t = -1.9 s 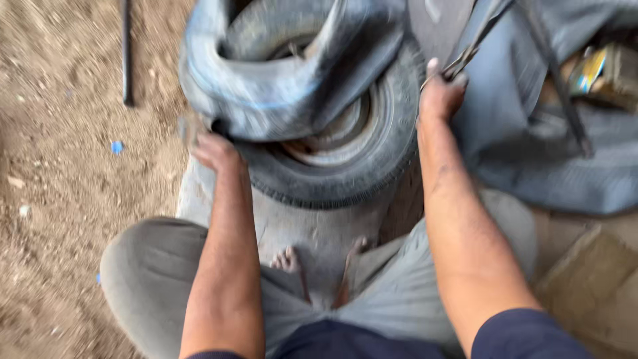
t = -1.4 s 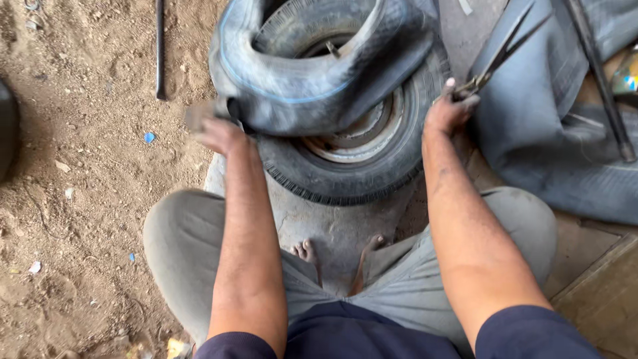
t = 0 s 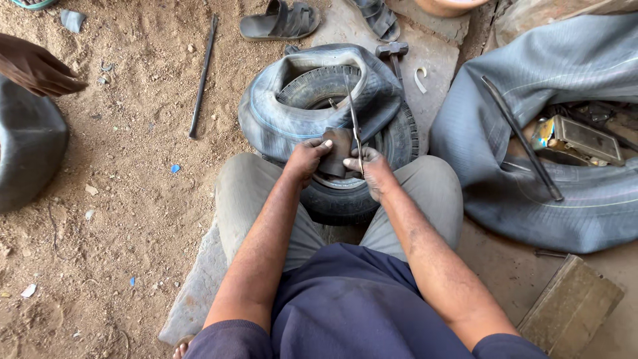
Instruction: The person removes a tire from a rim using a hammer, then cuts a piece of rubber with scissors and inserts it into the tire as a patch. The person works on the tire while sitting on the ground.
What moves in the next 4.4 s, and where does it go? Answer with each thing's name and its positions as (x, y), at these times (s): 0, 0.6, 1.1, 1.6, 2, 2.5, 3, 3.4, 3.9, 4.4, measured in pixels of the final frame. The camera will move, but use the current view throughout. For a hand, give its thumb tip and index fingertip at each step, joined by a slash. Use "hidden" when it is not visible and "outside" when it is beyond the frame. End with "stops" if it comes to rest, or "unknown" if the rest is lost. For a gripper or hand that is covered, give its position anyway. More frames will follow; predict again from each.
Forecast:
large metal scissors: (356, 128) (363, 123) (353, 123) (356, 121) (369, 120) (359, 120) (373, 128) (343, 152) (340, 152) (332, 143)
small dark rubber patch: (337, 152) (337, 154) (334, 146) (341, 154) (345, 149) (339, 151) (323, 150) (312, 147) (312, 151) (302, 144)
left hand: (330, 143)/(336, 145) (328, 145)/(329, 148) (328, 144)/(331, 144) (340, 147)/(341, 146) (340, 145)/(349, 148) (340, 152)/(344, 145) (324, 140)/(330, 134) (319, 140)/(318, 136) (319, 139)/(317, 139) (304, 133)/(301, 132)
right hand: (347, 161)/(352, 153) (351, 158)/(358, 153) (348, 155)/(354, 149) (346, 155)/(351, 150) (354, 152)/(356, 148) (349, 154)/(351, 151) (346, 162)/(363, 164) (334, 189)/(349, 166) (327, 190)/(349, 169) (326, 177)/(355, 169)

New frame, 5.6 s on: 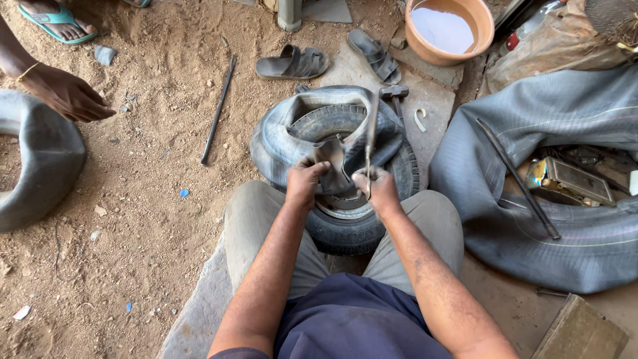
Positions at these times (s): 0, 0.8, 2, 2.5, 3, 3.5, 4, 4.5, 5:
large metal scissors: (370, 146) (359, 142) (350, 166) (346, 175) (344, 175) (422, 172) (495, 204) (561, 232) (561, 232)
small dark rubber patch: (333, 166) (335, 163) (322, 170) (318, 171) (316, 173) (323, 172) (325, 172) (335, 162) (334, 169)
left hand: (328, 163)/(327, 158) (337, 167)/(338, 163) (324, 161)/(325, 155) (326, 163)/(324, 161) (322, 164)/(321, 160) (326, 173)/(333, 164) (318, 171)/(327, 166) (324, 159)/(323, 158) (330, 167)/(330, 167)
right hand: (353, 176)/(354, 176) (343, 171)/(348, 166) (341, 197)/(359, 191) (336, 209)/(357, 190) (338, 205)/(365, 199) (431, 164)/(418, 173) (552, 189)/(553, 188) (335, 179)/(346, 160) (343, 170)/(341, 168)

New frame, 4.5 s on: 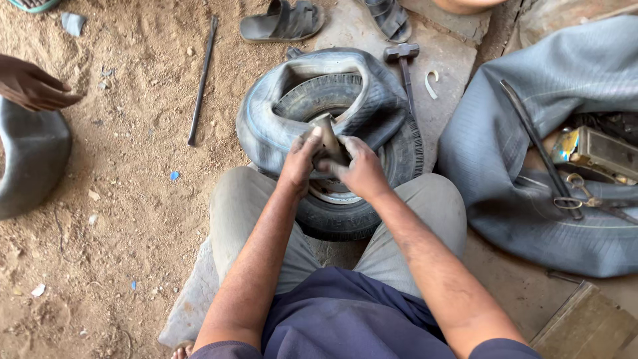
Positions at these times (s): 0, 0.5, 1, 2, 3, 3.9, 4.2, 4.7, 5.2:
small dark rubber patch: (328, 142) (313, 151) (316, 141) (324, 125) (331, 118) (320, 190) (320, 190) (320, 190) (335, 199)
grey inner tube with blue stripe: (321, 110) (321, 110) (321, 110) (321, 110) (321, 107) (314, 131) (329, 145) (334, 142) (348, 152)
left hand: (316, 137)/(316, 134) (323, 145)/(324, 145) (329, 136)/(329, 135) (331, 133)/(331, 131) (326, 134)/(325, 134) (258, 145)/(251, 146) (258, 139)/(258, 134) (307, 165)/(297, 161) (327, 201)/(313, 199)
right hand: (328, 161)/(340, 138) (337, 149)/(336, 147) (339, 142)/(339, 138) (339, 134)/(346, 133) (343, 138)/(353, 140) (388, 127)/(394, 125) (391, 207)/(399, 205) (342, 186)/(341, 173) (344, 194)/(352, 184)

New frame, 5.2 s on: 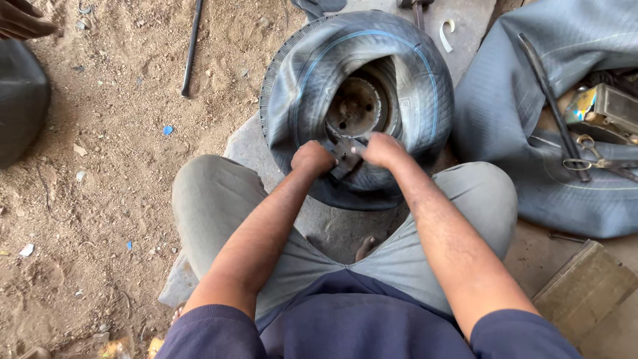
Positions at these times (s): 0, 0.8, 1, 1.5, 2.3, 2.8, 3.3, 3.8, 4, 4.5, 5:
small dark rubber patch: (346, 158) (345, 147) (344, 150) (343, 152) (343, 146) (347, 140) (342, 143) (334, 140) (344, 145) (348, 146) (344, 131)
left hand: (334, 160)/(318, 157) (333, 147)/(338, 142) (334, 156)/(338, 151) (335, 159)/(339, 151) (329, 166)/(329, 143) (331, 153)/(329, 146) (331, 151)/(330, 145) (314, 141)/(327, 115) (332, 159)/(339, 142) (333, 156)/(331, 145) (337, 140)/(336, 128)
right hand: (353, 152)/(361, 140) (350, 158)/(350, 149) (348, 159)/(348, 152) (347, 162)/(347, 153) (352, 162)/(350, 150) (343, 156)/(348, 136) (338, 161)/(342, 145) (341, 161)/(343, 143) (343, 166)/(344, 147) (347, 166)/(355, 147) (346, 147)/(353, 139)

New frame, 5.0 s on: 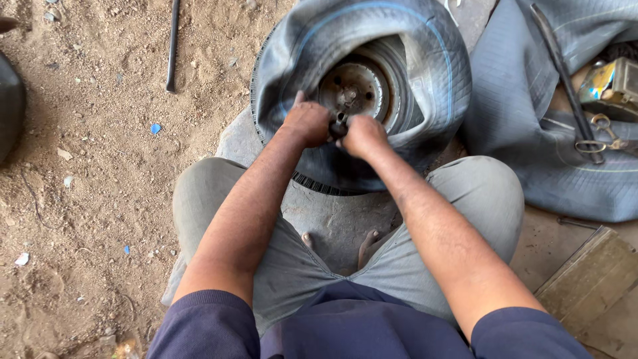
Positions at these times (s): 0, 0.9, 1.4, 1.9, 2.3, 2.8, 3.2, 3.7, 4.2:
small dark rubber patch: (338, 128) (347, 96) (348, 108) (338, 122) (345, 128) (344, 153) (340, 169) (336, 166) (334, 164)
grey inner tube with blue stripe: (362, 88) (375, 72) (373, 72) (364, 77) (371, 81) (373, 80) (385, 97) (387, 95) (392, 99)
small black tire on metal rim: (351, 96) (349, 105) (351, 108) (342, 118) (350, 121) (347, 117) (351, 123) (351, 123) (355, 128)
left hand: (331, 133)/(330, 121) (317, 182)/(335, 155) (334, 205)/(341, 159) (361, 210)/(337, 180) (374, 209)/(352, 176) (375, 210)/(350, 175) (369, 215)/(352, 181) (356, 212)/(345, 183) (350, 202)/(348, 178)
right hand: (341, 139)/(349, 130) (346, 116)/(356, 109) (349, 132)/(357, 122) (338, 144)/(350, 128) (347, 148)/(355, 133) (346, 166)/(358, 158) (349, 181)/(354, 178) (341, 181)/(341, 191) (346, 170)/(353, 170)

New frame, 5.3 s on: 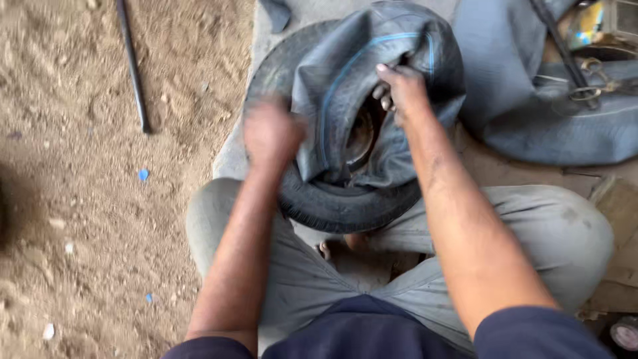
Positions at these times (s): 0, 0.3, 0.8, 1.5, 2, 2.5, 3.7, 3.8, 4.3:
grey inner tube with blue stripe: (377, 96) (394, 122) (377, 111) (366, 117) (365, 115) (336, 92) (336, 107) stops
small black tire on metal rim: (345, 127) (339, 129) (340, 123) (339, 125) (336, 124) (331, 122) (335, 118) stops
left hand: (297, 124)/(281, 112) (284, 126)/(250, 74) (294, 122)/(253, 75) (285, 128)/(247, 75) (346, 162)/(339, 152) (361, 151)/(342, 150) (376, 164)/(364, 170) (354, 163)/(345, 164) (340, 178)/(333, 175)
right hand: (383, 71)/(379, 77) (419, 101)/(412, 105) (324, 119)/(321, 130) (297, 146)/(309, 152) (387, 89)/(396, 73) (386, 10)/(399, 5) (393, 111)/(443, 64) stops

